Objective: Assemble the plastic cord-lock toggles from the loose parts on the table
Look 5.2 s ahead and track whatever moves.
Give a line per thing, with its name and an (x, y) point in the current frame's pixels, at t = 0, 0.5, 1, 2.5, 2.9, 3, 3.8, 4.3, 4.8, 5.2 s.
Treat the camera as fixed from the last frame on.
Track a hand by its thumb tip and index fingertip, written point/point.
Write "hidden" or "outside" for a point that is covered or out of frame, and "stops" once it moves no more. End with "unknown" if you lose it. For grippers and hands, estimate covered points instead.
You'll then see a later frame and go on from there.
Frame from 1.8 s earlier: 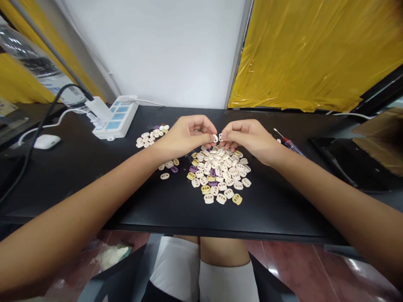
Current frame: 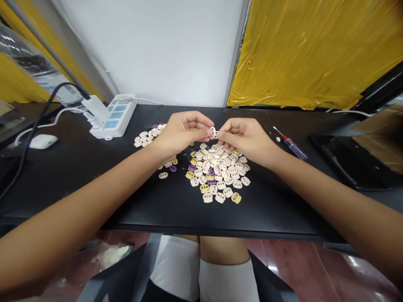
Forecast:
left hand: (214, 133)/(213, 128) (218, 128)/(220, 125) (218, 127)/(218, 124) (215, 129)/(216, 124) (215, 130)/(216, 126) (215, 131)/(216, 127) (219, 136)/(218, 133) (214, 137)/(216, 134) (203, 129)/(207, 130) (198, 129)/(199, 130)
right hand: (215, 136)/(219, 140) (213, 136)/(219, 141) (216, 135)/(220, 142) (214, 135)/(218, 138) (213, 136)/(218, 139) (214, 137)/(219, 140) (215, 143)/(224, 141) (237, 110)/(244, 120) (259, 149)/(265, 148) (255, 156)/(260, 154)

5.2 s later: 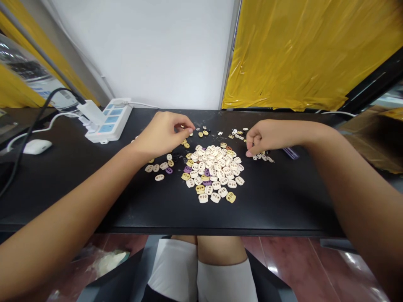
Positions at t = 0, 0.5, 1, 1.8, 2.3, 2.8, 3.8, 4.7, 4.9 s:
left hand: (193, 132)/(195, 133) (191, 132)/(193, 132) (194, 137)/(198, 138) (196, 139)/(200, 138) (162, 106)/(163, 107) (170, 134)/(169, 136) (169, 163)/(171, 165) (174, 148)/(170, 152) (193, 139)/(193, 146)
right hand: (249, 156)/(253, 155) (250, 155)/(251, 153) (244, 152)/(253, 151) (233, 150)/(232, 148) (238, 150)/(239, 151) (235, 145)/(238, 146) (241, 135)/(237, 138) (212, 133)/(209, 135) (212, 128)/(211, 132)

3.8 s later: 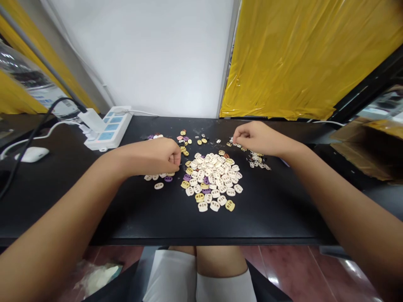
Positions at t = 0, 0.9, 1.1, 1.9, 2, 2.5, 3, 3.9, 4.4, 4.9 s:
left hand: (169, 171)/(171, 173) (174, 155)/(171, 160) (193, 148)/(193, 154) (209, 149)/(208, 142) (209, 149)/(207, 142) (213, 150)/(208, 144) (213, 149)/(210, 145) (213, 149)/(210, 144) (215, 147)/(212, 142) (210, 149)/(209, 145)
right hand: (239, 143)/(235, 146) (211, 140)/(208, 143) (212, 136)/(210, 140) (211, 143)/(212, 140) (211, 143)/(210, 141) (207, 148)/(213, 142) (211, 143)/(214, 140) (211, 144)/(216, 140) (213, 142)/(215, 139) (210, 143)/(213, 146)

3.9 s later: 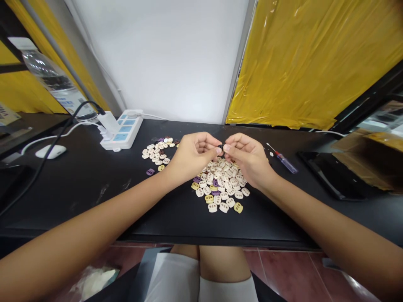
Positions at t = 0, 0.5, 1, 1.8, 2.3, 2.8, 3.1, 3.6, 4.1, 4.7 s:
black cord-lock toggle: (222, 148) (221, 146) (221, 146) (222, 144) (220, 147) (225, 158) (223, 168) stops
left hand: (223, 153)/(220, 148) (226, 151)/(223, 147) (220, 152)/(219, 149) (224, 147)/(221, 144) (222, 151)/(220, 146) (225, 157)/(229, 159) (227, 161)/(226, 166) (184, 148)/(196, 148) (185, 147)/(191, 145) (189, 161)/(190, 158)
right hand: (222, 148)/(226, 144) (225, 146)/(226, 144) (221, 147)/(223, 150) (223, 147)/(224, 149) (221, 148)/(224, 150) (245, 130)/(247, 133) (249, 144)/(249, 145) (247, 147)/(247, 148) (246, 147)/(248, 148) (238, 136)/(237, 136)

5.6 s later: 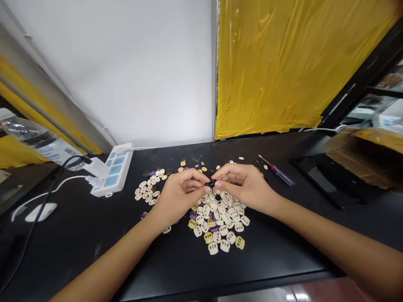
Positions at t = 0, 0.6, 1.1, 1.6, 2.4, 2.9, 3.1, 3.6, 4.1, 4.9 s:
black cord-lock toggle: (211, 184) (215, 190) (214, 197) (213, 198) (212, 199) (211, 200) (210, 196) (211, 200) (216, 201) (214, 209)
left hand: (214, 191)/(209, 185) (221, 196)/(214, 189) (223, 202)/(214, 188) (217, 191)/(218, 178) (214, 187)/(212, 183) (217, 185)/(214, 186) (215, 192)/(210, 178) (218, 197)/(208, 184) (214, 192)/(214, 188) (167, 162)/(175, 160)
right hand: (214, 188)/(213, 183) (218, 198)/(219, 189) (220, 199)/(219, 187) (217, 193)/(218, 185) (213, 192)/(219, 186) (212, 193)/(214, 185) (213, 189)/(211, 179) (210, 197)/(217, 189) (241, 174)/(245, 176) (244, 182)/(248, 183)

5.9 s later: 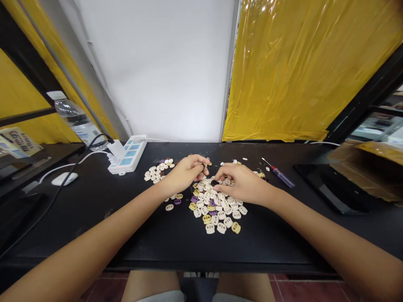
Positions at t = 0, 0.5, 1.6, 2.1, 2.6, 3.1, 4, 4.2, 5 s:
black cord-lock toggle: hidden (210, 168) (212, 168) (216, 171) (215, 169) (218, 171) (215, 172) (217, 175) (219, 177)
left hand: (205, 167)/(208, 164) (213, 168)/(210, 165) (211, 166)/(210, 165) (217, 173)/(214, 172) (220, 170)/(211, 169) (220, 172)/(214, 171) (217, 173)/(214, 168) (218, 176)/(217, 174) (219, 178)/(220, 176)
right hand: (215, 188)/(217, 183) (220, 168)/(219, 172) (221, 171)/(221, 170) (217, 175)/(219, 177) (214, 172)/(218, 174) (219, 178)/(222, 177) (214, 182)/(221, 182) (217, 182)/(224, 186) (224, 182)/(226, 187)

